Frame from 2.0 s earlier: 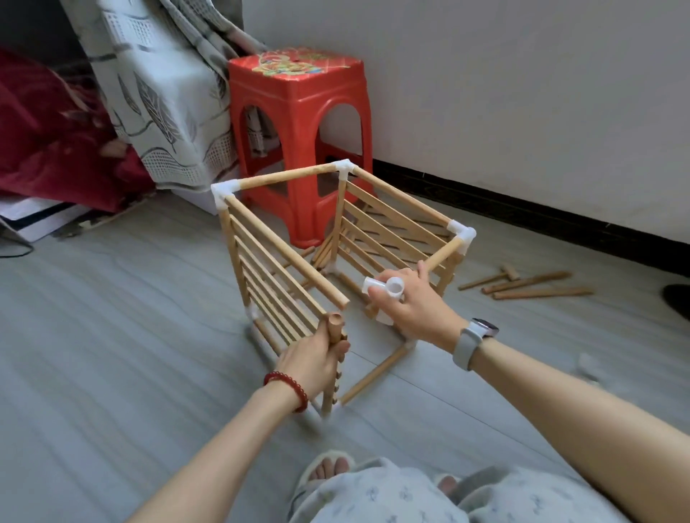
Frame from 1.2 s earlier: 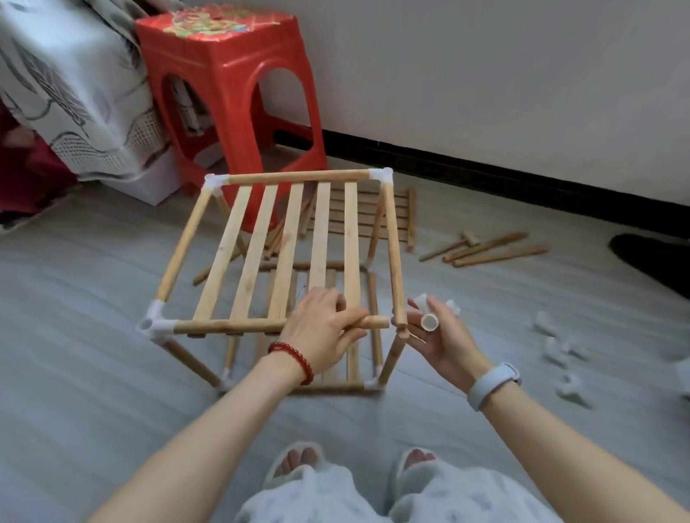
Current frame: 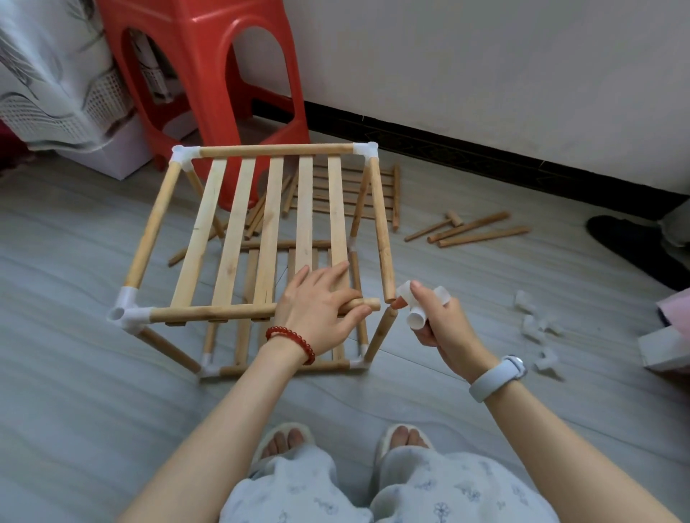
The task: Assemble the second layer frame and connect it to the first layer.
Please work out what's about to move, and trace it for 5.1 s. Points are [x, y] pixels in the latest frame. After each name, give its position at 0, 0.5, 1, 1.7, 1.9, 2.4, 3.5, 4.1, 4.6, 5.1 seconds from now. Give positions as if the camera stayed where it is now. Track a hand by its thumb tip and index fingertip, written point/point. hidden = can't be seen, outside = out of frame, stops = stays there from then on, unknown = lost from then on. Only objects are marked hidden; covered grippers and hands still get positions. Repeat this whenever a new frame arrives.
white plastic corner connector: [420, 302] [412, 315] [398, 250] [392, 280] [390, 280] [408, 312] [397, 284] [390, 306] [384, 305] [384, 306]
left hand: [368, 302]/[365, 292] [363, 305]/[359, 295] [382, 241]/[382, 246] [381, 283]/[384, 269] [374, 279]/[384, 266] [357, 319]/[368, 278] [348, 306]/[363, 297] [350, 306]/[359, 295] [350, 305]/[358, 299] [348, 306]/[359, 302]
right hand: [408, 280]/[389, 308] [390, 314]/[398, 305] [377, 266]/[393, 217] [391, 294]/[396, 245] [387, 294]/[389, 253] [402, 325]/[396, 297] [385, 297]/[395, 276] [393, 313]/[381, 293] [384, 315]/[372, 298] [383, 315]/[378, 314]

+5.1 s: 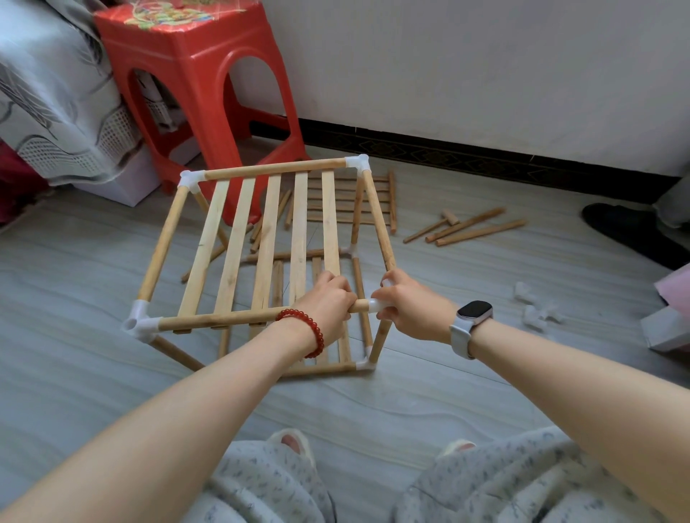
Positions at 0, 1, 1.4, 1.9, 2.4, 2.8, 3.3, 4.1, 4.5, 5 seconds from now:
white plastic corner connector: [381, 302] [380, 318] [383, 306] [364, 326] [366, 327] [350, 331] [366, 335] [375, 333] stops
left hand: [347, 304]/[357, 301] [360, 319]/[362, 307] [398, 301]/[380, 291] [387, 329]/[358, 333] [363, 332]/[361, 316] [352, 340]/[344, 334] [376, 346]/[363, 325] [374, 322]/[368, 331] [377, 323]/[373, 327] [377, 306]/[373, 316]
right hand: [380, 310]/[376, 310] [400, 262]/[400, 263] [393, 296]/[394, 310] [385, 303]/[389, 319] [384, 299]/[387, 287] [347, 329]/[353, 321] [363, 323]/[355, 306] [380, 293]/[380, 309] [375, 286]/[373, 300] [363, 300]/[362, 318]

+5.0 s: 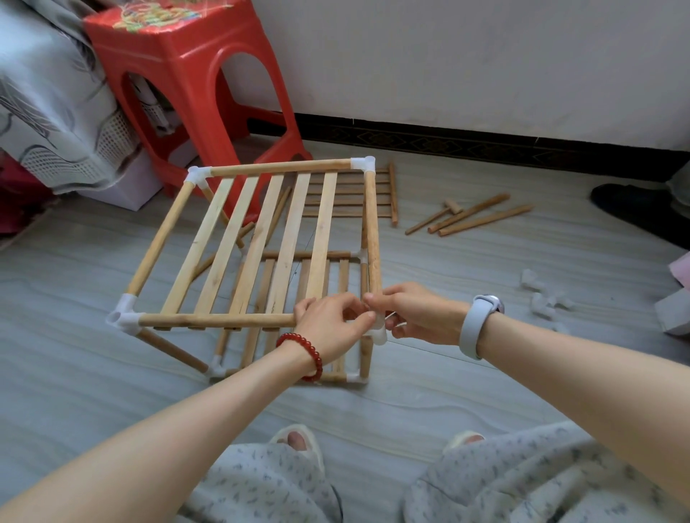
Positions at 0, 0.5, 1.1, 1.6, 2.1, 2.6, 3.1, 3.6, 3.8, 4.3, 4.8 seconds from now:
wooden slatted rack frame: [263, 265] [263, 264] [261, 263] [255, 265] [250, 266] [250, 266] [249, 265] [254, 273] [254, 278] [254, 275] [282, 271]
white plastic corner connector: [376, 329] [366, 319] [366, 316] [366, 308] [360, 309] [360, 313] [356, 318] [370, 329] [372, 336] [377, 334] [390, 339]
left hand: [373, 301]/[369, 311] [362, 317]/[354, 299] [361, 321]/[353, 301] [339, 310]/[349, 290] [350, 314]/[349, 291] [353, 318]/[347, 294] [350, 320]/[334, 305] [361, 329]/[348, 323] [364, 335]/[349, 333] [365, 332]/[354, 320] [319, 175]/[315, 157]
right hand: [359, 295]/[359, 313] [363, 288]/[358, 304] [355, 303]/[353, 316] [366, 291]/[359, 305] [358, 293]/[354, 306] [358, 295]/[356, 310] [363, 310]/[352, 297] [367, 301]/[357, 300] [361, 303]/[356, 306] [370, 291]/[358, 268] [354, 176]/[361, 165]

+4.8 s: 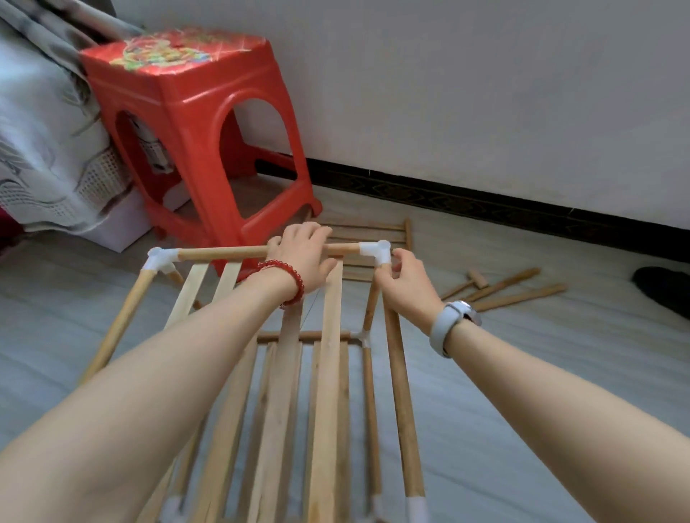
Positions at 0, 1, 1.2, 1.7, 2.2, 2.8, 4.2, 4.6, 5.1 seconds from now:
wooden slatted rack frame: [275, 383] [252, 503] [277, 492] outside outside [336, 403] [324, 380] stops
white plastic corner connector: [417, 511] outside outside outside outside outside outside stops
left hand: [333, 256]/[329, 232] [404, 352]/[389, 314] [442, 375]/[408, 321] [485, 454]/[443, 406] outside/[477, 480] outside/[435, 493] outside/[428, 462] [492, 517]/[429, 461] [483, 516]/[432, 452]
right hand: [379, 265]/[386, 248] [463, 303]/[439, 329] [491, 316]/[465, 327] [509, 370]/[488, 397] [555, 360]/[517, 437] [520, 396]/[482, 448] [474, 350]/[466, 390] [480, 363]/[471, 400] [487, 391]/[485, 440]

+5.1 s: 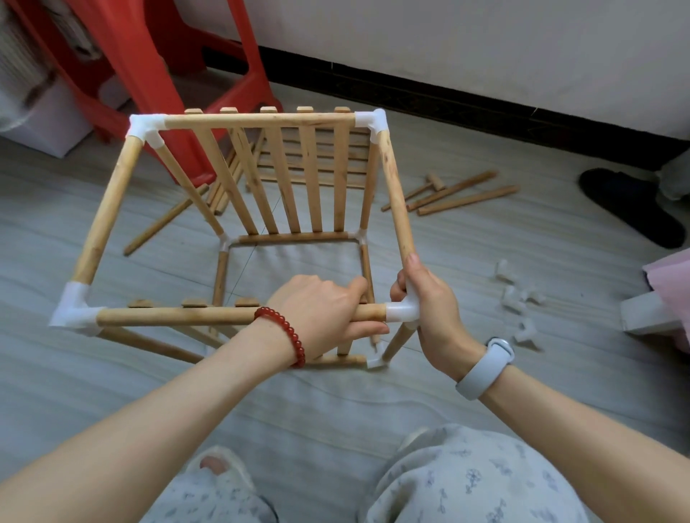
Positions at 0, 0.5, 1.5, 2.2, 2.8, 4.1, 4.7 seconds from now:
wooden slatted rack frame: [262, 240] [264, 228] [354, 277] [330, 286] [300, 287] [306, 285] [327, 290]
white plastic corner connector: [376, 360] [414, 342] [277, 99] [134, 220] [159, 320] [193, 343] [155, 231]
left hand: [385, 331]/[355, 298] [397, 241]/[356, 231] [227, 296]/[239, 322] [123, 266]/[110, 230] [183, 346]/[173, 354] [198, 328]/[192, 354] [160, 230]/[156, 237]
right hand: [405, 251]/[398, 286] [454, 235]/[432, 233] [262, 218]/[309, 200] [296, 345]/[302, 308] [111, 348]/[147, 298] [197, 290]/[205, 321] [185, 211]/[195, 200]

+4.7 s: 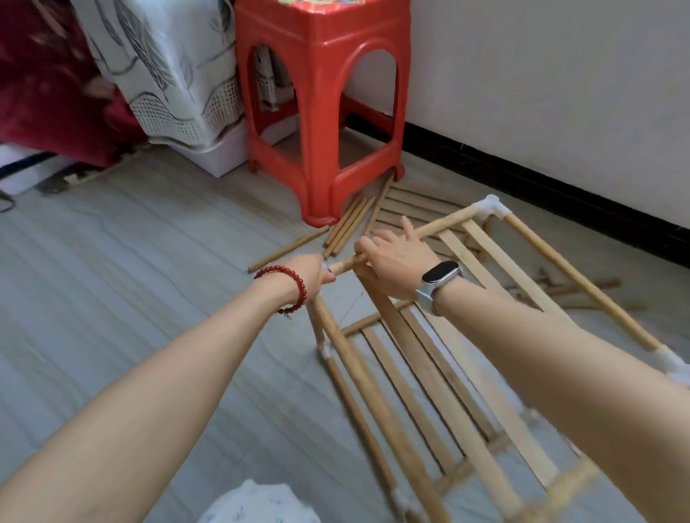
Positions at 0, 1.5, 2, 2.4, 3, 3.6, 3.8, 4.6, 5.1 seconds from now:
wooden slatted rack frame: [474, 372] [456, 354] [453, 346] [456, 347] [464, 356] [471, 350] [487, 320] [472, 312] [476, 315]
white plastic corner connector: [322, 270] [357, 241] [359, 242] [360, 243] [361, 250] [369, 253] [380, 220] [367, 311] [357, 381]
left hand: [329, 270]/[319, 274] [347, 227]/[357, 240] [366, 218]/[365, 243] [361, 255]/[353, 227] [356, 223]/[355, 240] [366, 224]/[372, 246] [369, 179]/[384, 201] [368, 317]/[372, 328] [361, 302]/[336, 278]
right hand: [356, 261]/[360, 251] [394, 239]/[405, 245] [393, 240]/[401, 247] [396, 241]/[401, 246] [410, 234]/[422, 259] [412, 229]/[425, 252] [434, 196]/[444, 225] [391, 383]/[424, 390] [391, 360]/[422, 389]

